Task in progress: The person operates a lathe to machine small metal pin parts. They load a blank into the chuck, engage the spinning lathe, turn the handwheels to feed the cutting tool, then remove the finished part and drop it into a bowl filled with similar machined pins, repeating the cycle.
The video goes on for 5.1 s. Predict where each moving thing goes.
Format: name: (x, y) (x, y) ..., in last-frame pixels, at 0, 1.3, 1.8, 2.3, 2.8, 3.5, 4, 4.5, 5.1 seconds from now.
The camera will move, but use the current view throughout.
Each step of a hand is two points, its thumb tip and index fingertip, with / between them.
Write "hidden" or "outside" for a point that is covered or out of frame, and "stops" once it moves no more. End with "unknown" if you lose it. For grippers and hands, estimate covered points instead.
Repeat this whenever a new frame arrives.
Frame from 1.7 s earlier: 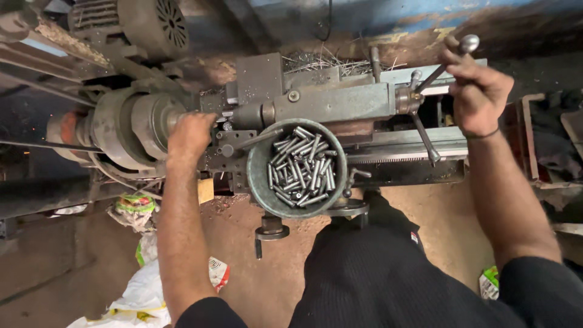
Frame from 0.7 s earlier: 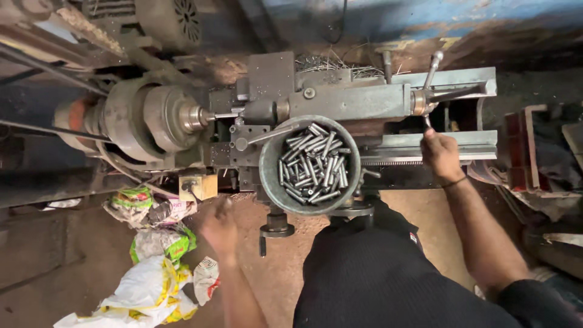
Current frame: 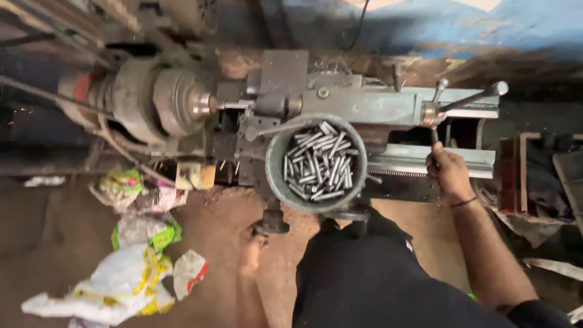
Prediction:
small steel pin: hidden hidden hidden hidden (230, 81) (238, 107) stops
left hand: (265, 230)/(269, 223) (233, 230)/(252, 230) (283, 204)/(280, 196) (302, 176)/(316, 165) (231, 96)/(229, 83) (223, 111)/(226, 110) (224, 113)/(225, 98) (245, 220)/(246, 222) (293, 228)/(286, 227)
right hand: (437, 144)/(430, 165) (419, 140)/(427, 149) (454, 87)/(462, 65) (435, 103)/(439, 87) (434, 115)/(432, 95) (431, 119)/(430, 103) (471, 150)/(458, 148) (430, 118)/(424, 113) (435, 119)/(420, 134)

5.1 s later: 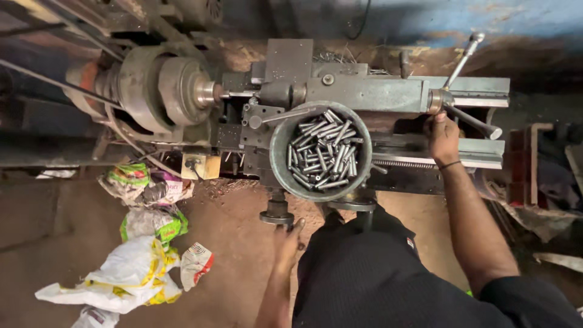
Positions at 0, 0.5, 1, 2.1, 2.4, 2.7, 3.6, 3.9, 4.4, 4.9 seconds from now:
three-spoke tailstock handwheel: (443, 100) (443, 98) (443, 102) (435, 100) (432, 100) (430, 101) (430, 106) stops
small steel pin: hidden hidden hidden hidden hidden (319, 114) (241, 94) stops
left hand: (297, 220)/(290, 219) (273, 220)/(273, 209) (294, 222)/(257, 211) (275, 193)/(267, 188) (324, 123)/(312, 115) (324, 115)/(315, 114) (231, 93)/(236, 90) (228, 98)/(233, 96) (229, 99)/(231, 100) (229, 103)/(236, 86)

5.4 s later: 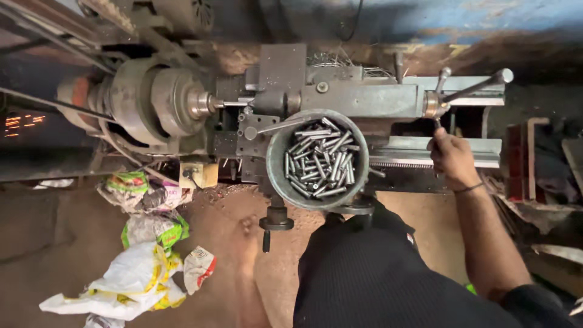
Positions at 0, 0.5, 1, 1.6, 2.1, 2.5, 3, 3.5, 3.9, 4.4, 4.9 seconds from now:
three-spoke tailstock handwheel: (437, 104) (443, 103) (444, 104) (449, 104) (450, 104) (438, 106) (428, 105) (426, 105) (428, 108) (436, 111) (438, 111)
small steel pin: hidden hidden hidden hidden hidden hidden hidden (298, 155) (238, 166) (240, 101) (243, 105)
left hand: (250, 220)/(254, 217) (279, 224)/(280, 218) (275, 228)/(274, 221) (286, 226)/(267, 221) (256, 227)/(275, 233) (273, 201)/(269, 200) (319, 143)/(317, 131) (287, 163)/(289, 153) (240, 175)/(227, 155) (233, 104)/(231, 96) (229, 109)/(230, 110)
right hand: (440, 130)/(432, 151) (442, 131)/(432, 147) (440, 134)/(432, 149) (441, 134)/(439, 152) (433, 134)/(442, 143) (462, 62)/(492, 36) (446, 75)/(446, 72) (442, 82)/(442, 75) (439, 84)/(441, 75) (436, 89)/(443, 78) (430, 104)/(442, 81)

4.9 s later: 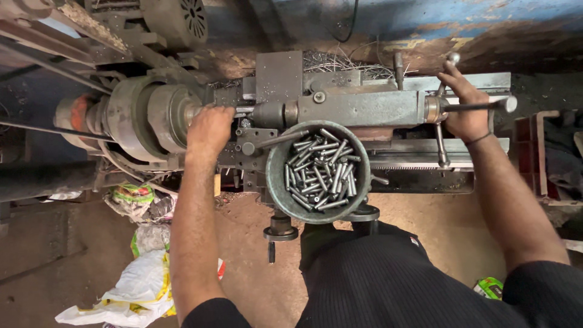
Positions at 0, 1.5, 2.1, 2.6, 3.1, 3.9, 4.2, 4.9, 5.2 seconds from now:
three-spoke tailstock handwheel: (439, 108) (439, 104) (436, 104) (437, 101) (437, 102) (433, 101) (431, 100) (427, 104) (428, 106)
small steel pin: (240, 112) (227, 115) (227, 115) (227, 115) (227, 115) (227, 115) (227, 115) hidden hidden
small steel pin: hidden hidden hidden hidden hidden hidden hidden (257, 148) (210, 100)
left hand: (226, 117)/(227, 118) (225, 189)/(212, 189) (300, 227)/(301, 231) (275, 231)/(275, 223) (293, 232)/(257, 229) (245, 228)/(241, 228) (289, 182)/(282, 169) (250, 150)/(252, 146) (216, 111)/(210, 100)
right hand: (431, 102)/(442, 77) (446, 125)/(433, 144) (437, 133)/(433, 151) (433, 133)/(429, 149) (432, 134)/(432, 151) (448, 55)/(482, 32) (456, 67)/(483, 36) (449, 84)/(451, 67) (452, 84)/(452, 67)

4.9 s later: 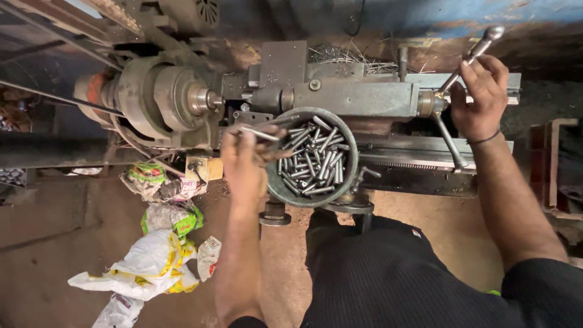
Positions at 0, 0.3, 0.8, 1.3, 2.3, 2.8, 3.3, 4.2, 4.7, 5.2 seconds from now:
three-spoke tailstock handwheel: (435, 102) (435, 104) (434, 107) (435, 107) (440, 103) (443, 100) (446, 100) (438, 102) stops
small steel pin: (261, 134) (221, 86) (238, 102) (235, 104) (236, 100) (236, 100) (236, 100) hidden hidden hidden
small steel pin: hidden hidden hidden hidden hidden hidden hidden hidden (286, 145) (203, 92)
left hand: (251, 134)/(253, 131) (224, 96)/(220, 85) (230, 103)/(231, 103) (226, 103)/(229, 89) (276, 217)/(274, 211) (295, 219)/(260, 212) (274, 215)/(273, 215) (308, 138)/(310, 120) (288, 150)/(281, 145) (214, 101)/(210, 90)
right hand: (459, 83)/(461, 64) (463, 82)/(462, 64) (448, 89)/(457, 60) (509, 125)/(476, 144) (449, 132)/(437, 157) (452, 128)/(439, 152) (442, 138)/(445, 161) (467, 64)/(463, 61) (464, 76)/(456, 73) (448, 84)/(445, 77)

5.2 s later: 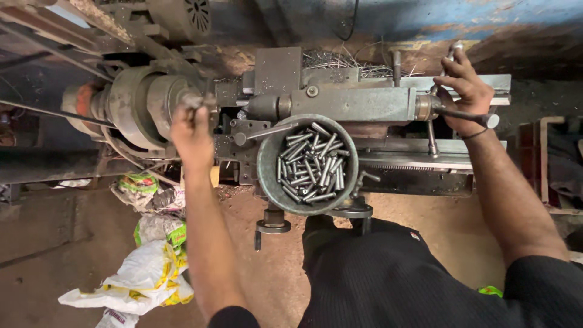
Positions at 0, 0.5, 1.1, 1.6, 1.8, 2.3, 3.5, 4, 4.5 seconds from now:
three-spoke tailstock handwheel: (431, 107) (433, 109) (433, 108) (434, 110) (433, 108) (439, 105) (460, 89) (450, 92) (442, 95)
small cross-slide handwheel with crank: (273, 226) (273, 226) (273, 226) (273, 226) (273, 226) (281, 227) (285, 221) (284, 218) (274, 225)
small steel pin: (196, 101) (236, 107) (236, 108) (235, 110) (229, 108) stops
left hand: (207, 109)/(203, 98) (220, 113)/(225, 111) (222, 112)/(224, 112) (226, 115)/(227, 104) (218, 141)/(207, 127) (270, 223)/(275, 233) (307, 226)/(269, 216) (271, 219)/(283, 219) (274, 198)/(266, 196)
right hand: (439, 87)/(436, 80) (440, 91)/(437, 83) (494, 87)/(483, 84) (536, 151)/(504, 166) (500, 141)/(511, 123) (496, 62)/(501, 60) (529, 27)/(533, 26) (509, 16)/(511, 34) (490, 129)/(465, 140)

